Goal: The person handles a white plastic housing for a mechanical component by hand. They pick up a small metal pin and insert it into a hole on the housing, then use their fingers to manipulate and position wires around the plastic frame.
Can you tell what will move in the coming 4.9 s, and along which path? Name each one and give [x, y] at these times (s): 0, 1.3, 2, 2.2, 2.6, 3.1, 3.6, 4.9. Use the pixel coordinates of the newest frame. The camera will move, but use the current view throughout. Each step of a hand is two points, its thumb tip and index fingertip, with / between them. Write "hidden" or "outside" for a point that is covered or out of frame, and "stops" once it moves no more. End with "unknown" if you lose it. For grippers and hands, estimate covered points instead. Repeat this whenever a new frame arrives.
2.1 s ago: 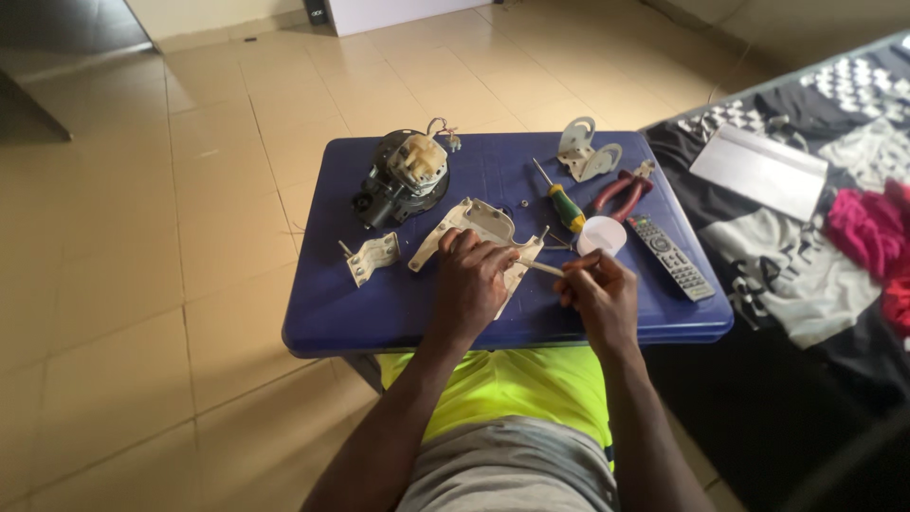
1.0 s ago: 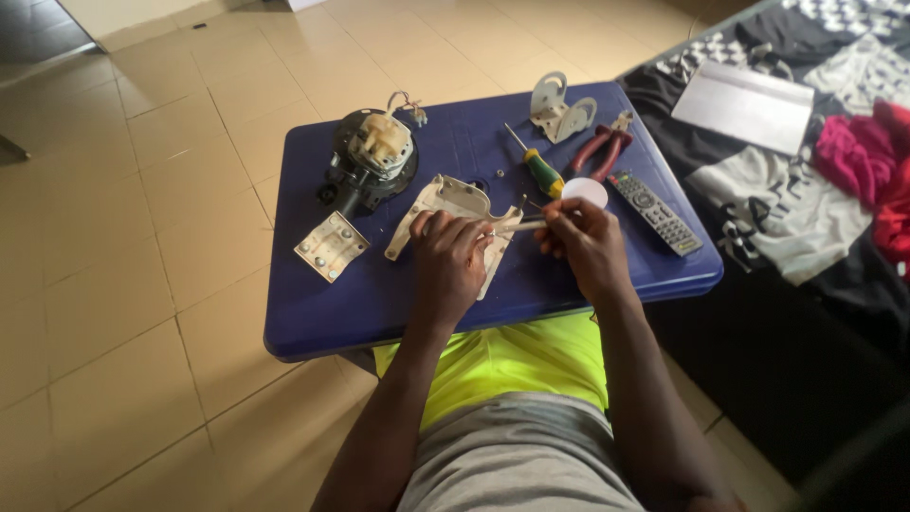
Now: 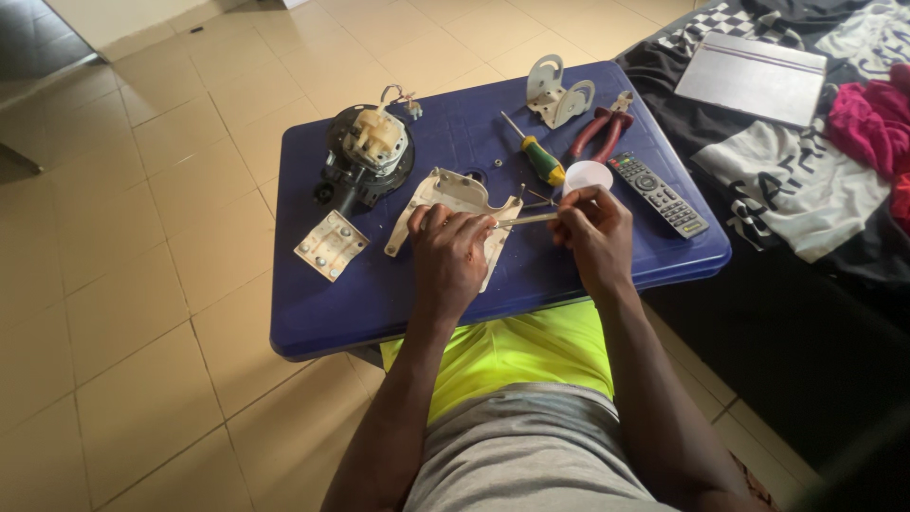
silver metal wrench: [532, 219] [492, 258] [521, 234] [526, 225] [532, 220] [525, 226] [492, 252] [519, 215]
right hand: [563, 209]/[563, 205] [491, 277]/[500, 268] [546, 242]/[534, 232] [560, 224]/[547, 221] [562, 209]/[553, 209] [558, 220]/[553, 224] [494, 283]/[491, 280] [542, 208]/[541, 197]

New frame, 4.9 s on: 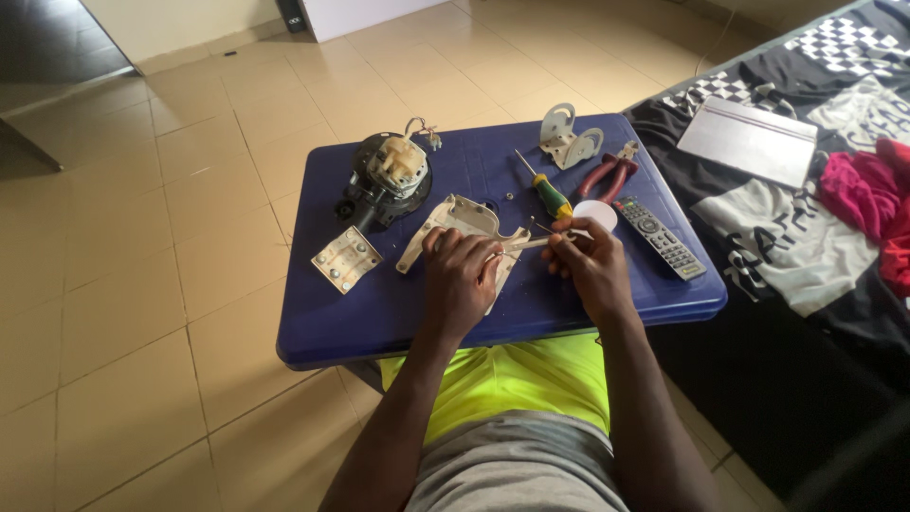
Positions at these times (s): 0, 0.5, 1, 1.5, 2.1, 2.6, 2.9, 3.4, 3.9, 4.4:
silver metal wrench: [532, 243] [539, 243] [538, 246] [535, 254] [529, 262] [505, 275] [485, 271] [487, 273] [527, 254] [535, 244]
right hand: [553, 238]/[553, 229] [563, 234]/[558, 228] [564, 236]/[560, 234] [555, 243]/[554, 245] [558, 261]/[554, 269] [506, 295]/[512, 296] [479, 288]/[484, 287] [488, 292]/[491, 289] [564, 254]/[549, 253] [565, 239]/[557, 228]

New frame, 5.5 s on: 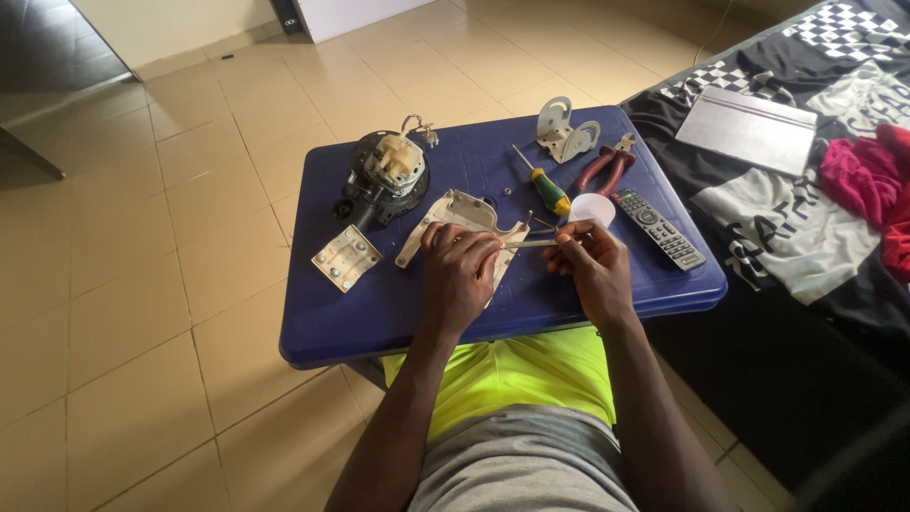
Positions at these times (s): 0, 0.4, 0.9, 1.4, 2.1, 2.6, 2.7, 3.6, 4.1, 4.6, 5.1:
silver metal wrench: [533, 243] [532, 245] [525, 260] [487, 273] [497, 270] [533, 249] [532, 248] [535, 247] [534, 248] [534, 250] [513, 274]
left hand: [499, 251]/[499, 241] [497, 250]/[499, 243] [493, 251]/[498, 247] [507, 270]/[500, 243] [490, 249]/[493, 236] [501, 253]/[498, 244] [499, 252]/[498, 245] [496, 250]/[499, 243] [498, 250]/[499, 243] [499, 251]/[498, 243] [490, 253]/[497, 244]
right hand: [562, 237]/[560, 235] [559, 239]/[558, 240] [550, 254]/[550, 271] [490, 296]/[487, 298] [512, 296]/[505, 286] [577, 249]/[566, 248] [572, 247]/[561, 245] [568, 244]/[567, 241] [568, 246]/[560, 244] [566, 251]/[560, 250] [527, 292]/[532, 294]

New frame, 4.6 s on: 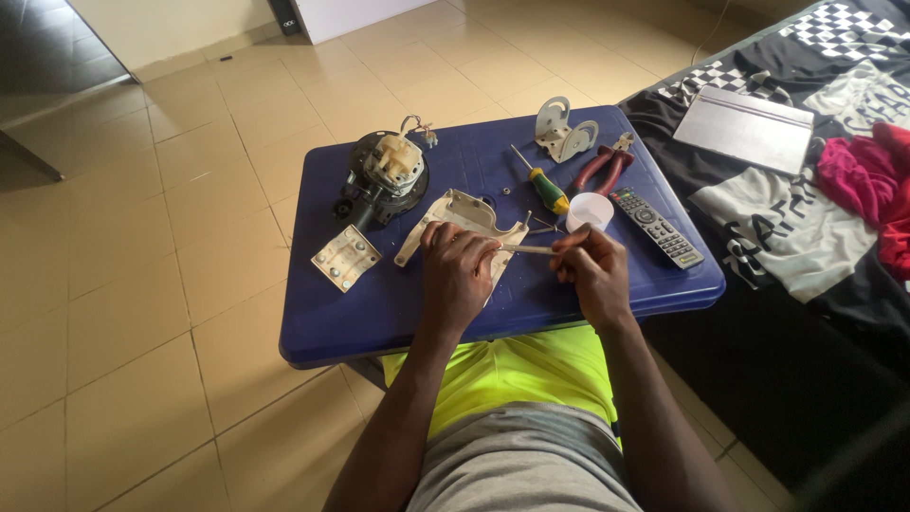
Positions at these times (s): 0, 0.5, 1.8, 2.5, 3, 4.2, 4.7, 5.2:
silver metal wrench: [532, 249] [511, 272] [505, 266] [531, 247] [523, 263] [517, 259] [536, 243] [534, 242]
right hand: [564, 249]/[558, 249] [526, 290]/[530, 293] [534, 285]/[513, 284] [563, 241]/[554, 238] [547, 263]/[549, 277] [553, 275]/[537, 276] [567, 238]/[555, 230] [568, 237]/[558, 231]

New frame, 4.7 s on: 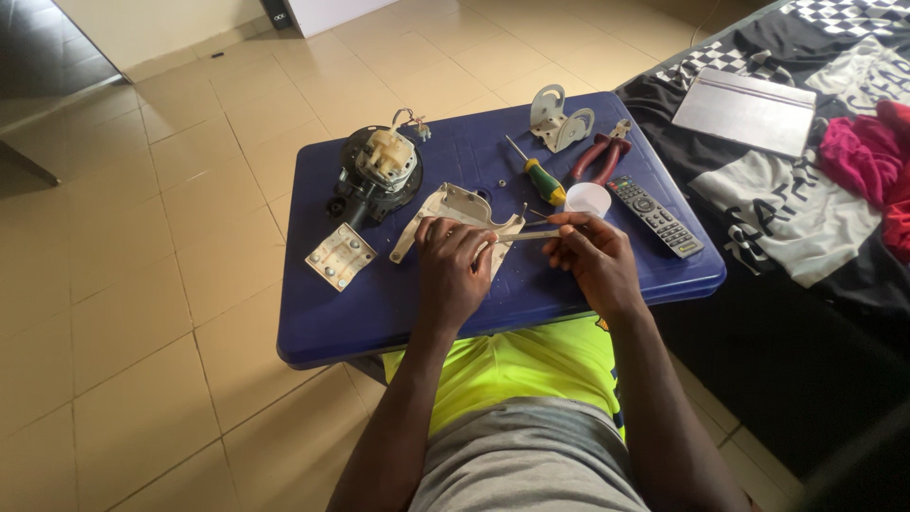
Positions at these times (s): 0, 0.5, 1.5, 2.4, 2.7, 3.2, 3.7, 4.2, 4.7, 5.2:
silver metal wrench: [533, 235] [531, 234] [478, 264] [524, 243] [532, 234] [532, 230] [528, 240] [494, 265] [480, 264] [482, 262]
right hand: [565, 229]/[552, 221] [565, 228]/[555, 222] [492, 291]/[478, 287] [559, 251]/[554, 253] [561, 232]/[551, 222] [562, 226]/[554, 213] [562, 232]/[558, 239] [503, 287]/[503, 288] [486, 282]/[482, 280] [495, 280]/[484, 279]

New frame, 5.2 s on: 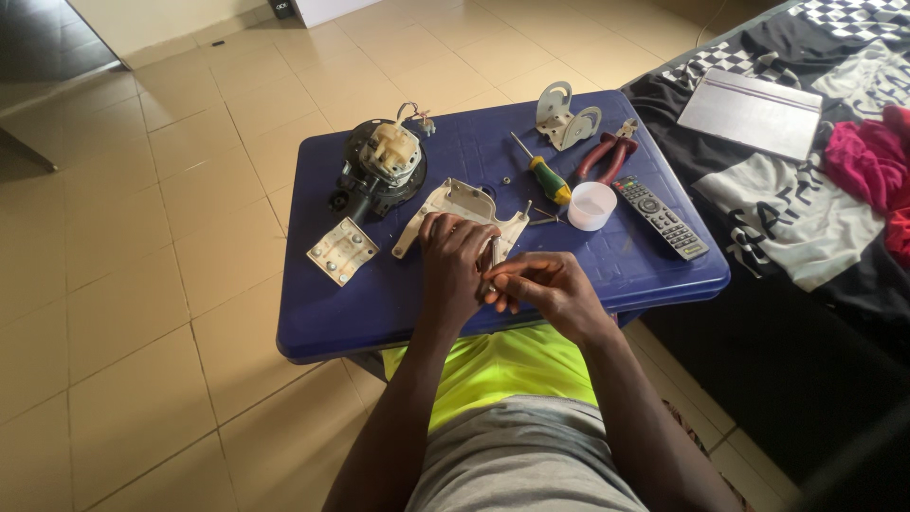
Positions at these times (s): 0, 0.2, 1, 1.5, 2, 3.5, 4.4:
silver metal wrench: [489, 262] [491, 260] [534, 238] [541, 228] [538, 234] [536, 240] [489, 263]
right hand: [501, 280]/[490, 278] [498, 280]/[487, 283] [567, 230]/[564, 238] [569, 225]/[564, 210] [567, 227]/[562, 217] [566, 237]/[563, 234] [490, 293]/[486, 289]

